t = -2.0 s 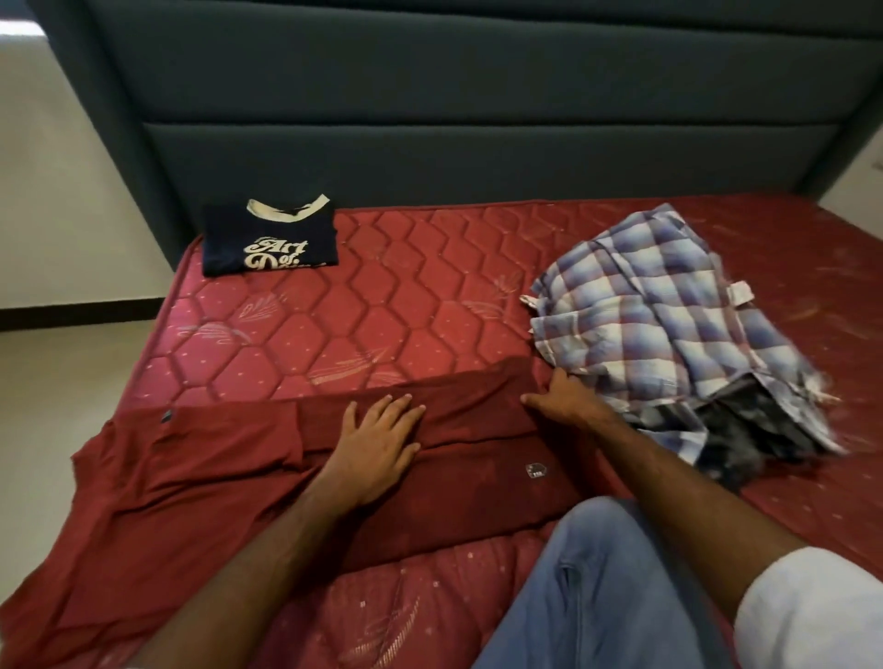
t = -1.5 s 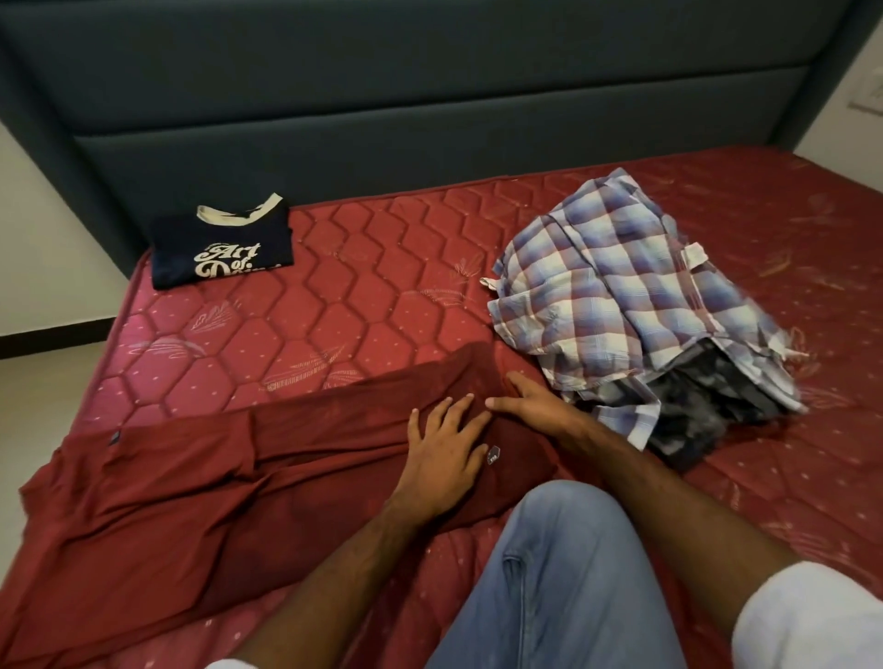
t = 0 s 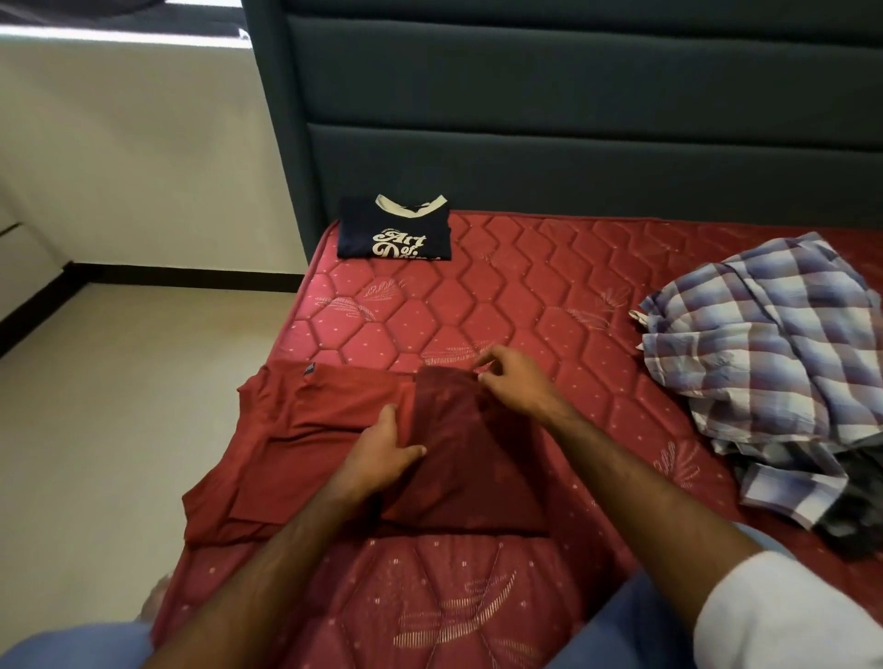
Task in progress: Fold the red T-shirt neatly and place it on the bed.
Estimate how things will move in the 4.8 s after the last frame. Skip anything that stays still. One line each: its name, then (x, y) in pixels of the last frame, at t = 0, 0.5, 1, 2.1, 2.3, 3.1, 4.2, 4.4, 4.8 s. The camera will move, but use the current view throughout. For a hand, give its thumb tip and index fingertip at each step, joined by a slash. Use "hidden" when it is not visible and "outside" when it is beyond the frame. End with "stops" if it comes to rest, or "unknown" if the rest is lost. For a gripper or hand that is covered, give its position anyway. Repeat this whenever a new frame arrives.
red T-shirt: (373, 450) (369, 453) (367, 452) (375, 451) (382, 447) (421, 461) (412, 469) (409, 470) (409, 462)
left hand: (423, 450)/(403, 416) (436, 444)/(404, 434) (427, 449)/(398, 435) (402, 465)/(421, 405) (405, 465)/(425, 406) (371, 409)/(397, 430) (339, 538)/(326, 508) (336, 539)/(321, 508) (325, 463)/(316, 442)
right hand: (480, 381)/(471, 370) (421, 373)/(430, 368) (418, 374)/(420, 375) (481, 413)/(498, 399) (489, 404)/(493, 384) (389, 400)/(404, 376) (362, 367)/(370, 371) (355, 362)/(363, 363) (430, 363)/(437, 350)

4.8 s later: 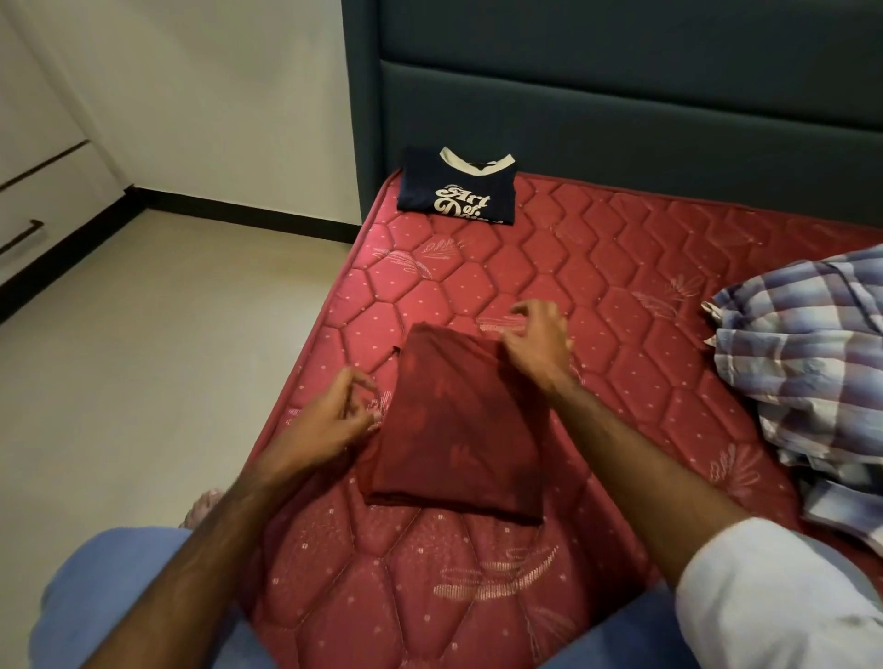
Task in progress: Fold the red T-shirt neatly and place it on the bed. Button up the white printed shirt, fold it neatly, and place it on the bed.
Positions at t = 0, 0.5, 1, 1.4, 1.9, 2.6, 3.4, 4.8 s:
red T-shirt: (458, 425) (488, 425) (563, 318) (481, 448) (477, 458) (476, 234) (471, 164) (496, 175)
purple and white plaid shirt: (807, 359) (807, 359) (807, 359) (807, 359) (807, 359) (807, 359) hidden (861, 377)
left hand: (383, 414)/(375, 393) (494, 456)/(479, 382) (460, 289)/(513, 294) (391, 395)/(406, 412) (413, 415)/(406, 405) (413, 227)/(409, 228) (411, 188)/(407, 183) (797, 389)/(761, 381)
right hand: (492, 330)/(499, 317) (504, 398)/(502, 393) (505, 323)/(482, 269) (470, 496)/(446, 467) (521, 439)/(527, 437) (527, 249)/(539, 221) (507, 208)/(519, 200) outside

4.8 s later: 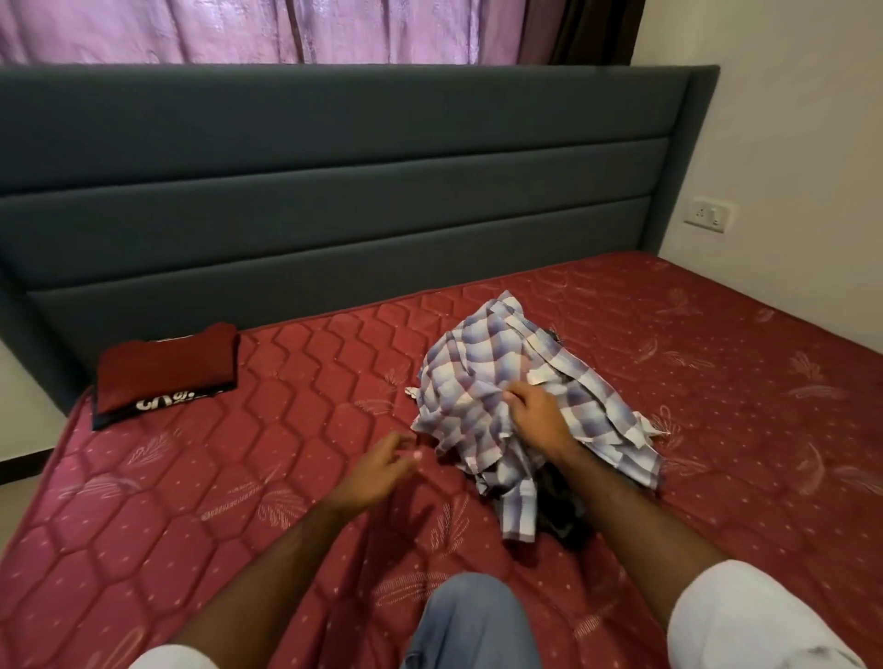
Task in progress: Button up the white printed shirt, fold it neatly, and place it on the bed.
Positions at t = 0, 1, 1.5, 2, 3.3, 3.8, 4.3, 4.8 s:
white printed shirt: hidden (465, 353) (436, 460) (433, 350) (524, 375) (555, 361) (503, 246) outside
purple and white plaid shirt: (517, 393) (372, 453) (359, 538) (460, 504) (510, 505) stops
blue plaid shirt: hidden (526, 381) (554, 443) (557, 391) (615, 373) stops
gray and navy garment: hidden (443, 354) (442, 392) (500, 443) (466, 409) stops
black and gray patterned garment: (559, 503) (559, 503) (392, 432) (497, 297) (409, 364) stops
left hand: (424, 456)/(418, 452) (276, 467)/(264, 466) (360, 482)/(317, 462) (457, 395)/(481, 397) (550, 387)/(555, 389) (502, 282)/(454, 221) outside unknown
right hand: (510, 397)/(504, 406) (450, 433)/(467, 388) (462, 454)/(480, 413) (425, 367)/(434, 320) (532, 341)/(524, 356) (520, 192)/(507, 200) outside unknown

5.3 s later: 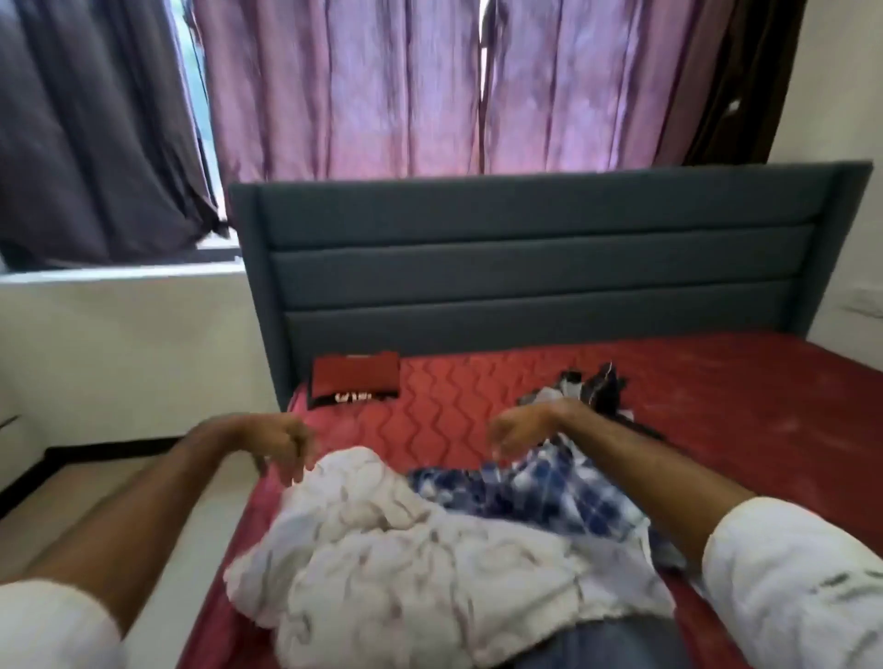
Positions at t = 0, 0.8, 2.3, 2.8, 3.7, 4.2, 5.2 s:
white printed shirt: (414, 572) (301, 571) (350, 520) (350, 520) (359, 588) (378, 593) (373, 631)
purple and white plaid shirt: (644, 489) (644, 489) hidden (772, 522) hidden hidden hidden
blue plaid shirt: (545, 494) (545, 494) (580, 459) (676, 449) (613, 470) stops
gray and navy garment: (607, 407) (607, 407) (607, 407) (786, 488) (604, 411) stops
black and gray patterned garment: (568, 383) (568, 383) (568, 383) (590, 400) stops
left hand: (284, 467)/(306, 473) (332, 555)/(344, 571) (508, 473)/(501, 474) (609, 497)/(600, 493) (306, 548)/(310, 515) (288, 557)/(272, 535) (338, 646)/(352, 611)
right hand: (500, 468)/(505, 465) (398, 552)/(385, 556) (525, 496)/(528, 458) (656, 486)/(672, 480) (365, 588)/(364, 555) (409, 509)/(411, 496) (384, 558)/(376, 552)

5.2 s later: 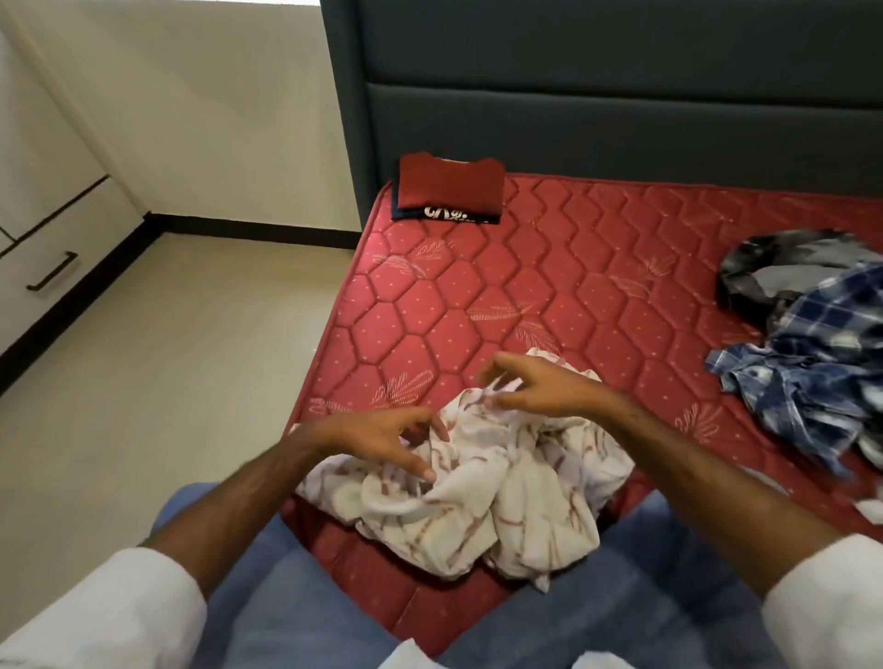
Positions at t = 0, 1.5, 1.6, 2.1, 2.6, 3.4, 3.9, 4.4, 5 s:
white printed shirt: (476, 483) (644, 218) (636, 215) (549, 162) (610, 77) (613, 116) (587, 175) (560, 233) outside
left hand: (432, 476)/(445, 443) outside outside outside outside outside (453, 69)/(439, 90) (445, 166)/(442, 143) outside
right hand: (488, 406)/(479, 396) outside outside outside outside outside (719, 29)/(712, 32) (637, 202)/(660, 209) outside

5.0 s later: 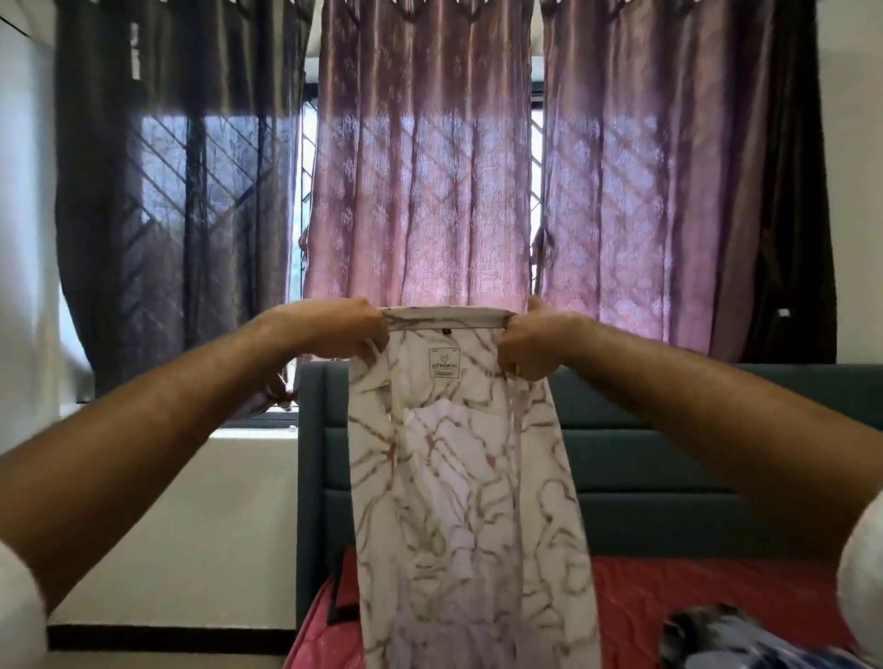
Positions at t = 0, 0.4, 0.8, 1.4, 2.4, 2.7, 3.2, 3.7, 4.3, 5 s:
white printed shirt: (466, 497) (440, 521) (453, 534) (438, 520) (433, 526) (436, 524) (468, 517) (471, 501) (477, 449) outside
left hand: (367, 360)/(373, 361) (379, 375)/(387, 386) (402, 380)/(400, 381) (419, 361)/(420, 359) (441, 373)/(424, 363) (447, 382)/(431, 367) (427, 461)/(435, 446) (420, 366)/(407, 342) (390, 224)/(400, 223) (358, 616)/(375, 615)
right hand: (527, 363)/(522, 370) (530, 403)/(524, 414) (506, 404)/(481, 414) (460, 369)/(444, 353) (459, 371)/(452, 369) (452, 381)/(459, 376) (482, 361)/(482, 360) (517, 314)/(510, 311) (534, 212)/(509, 222) (450, 596)/(448, 593)

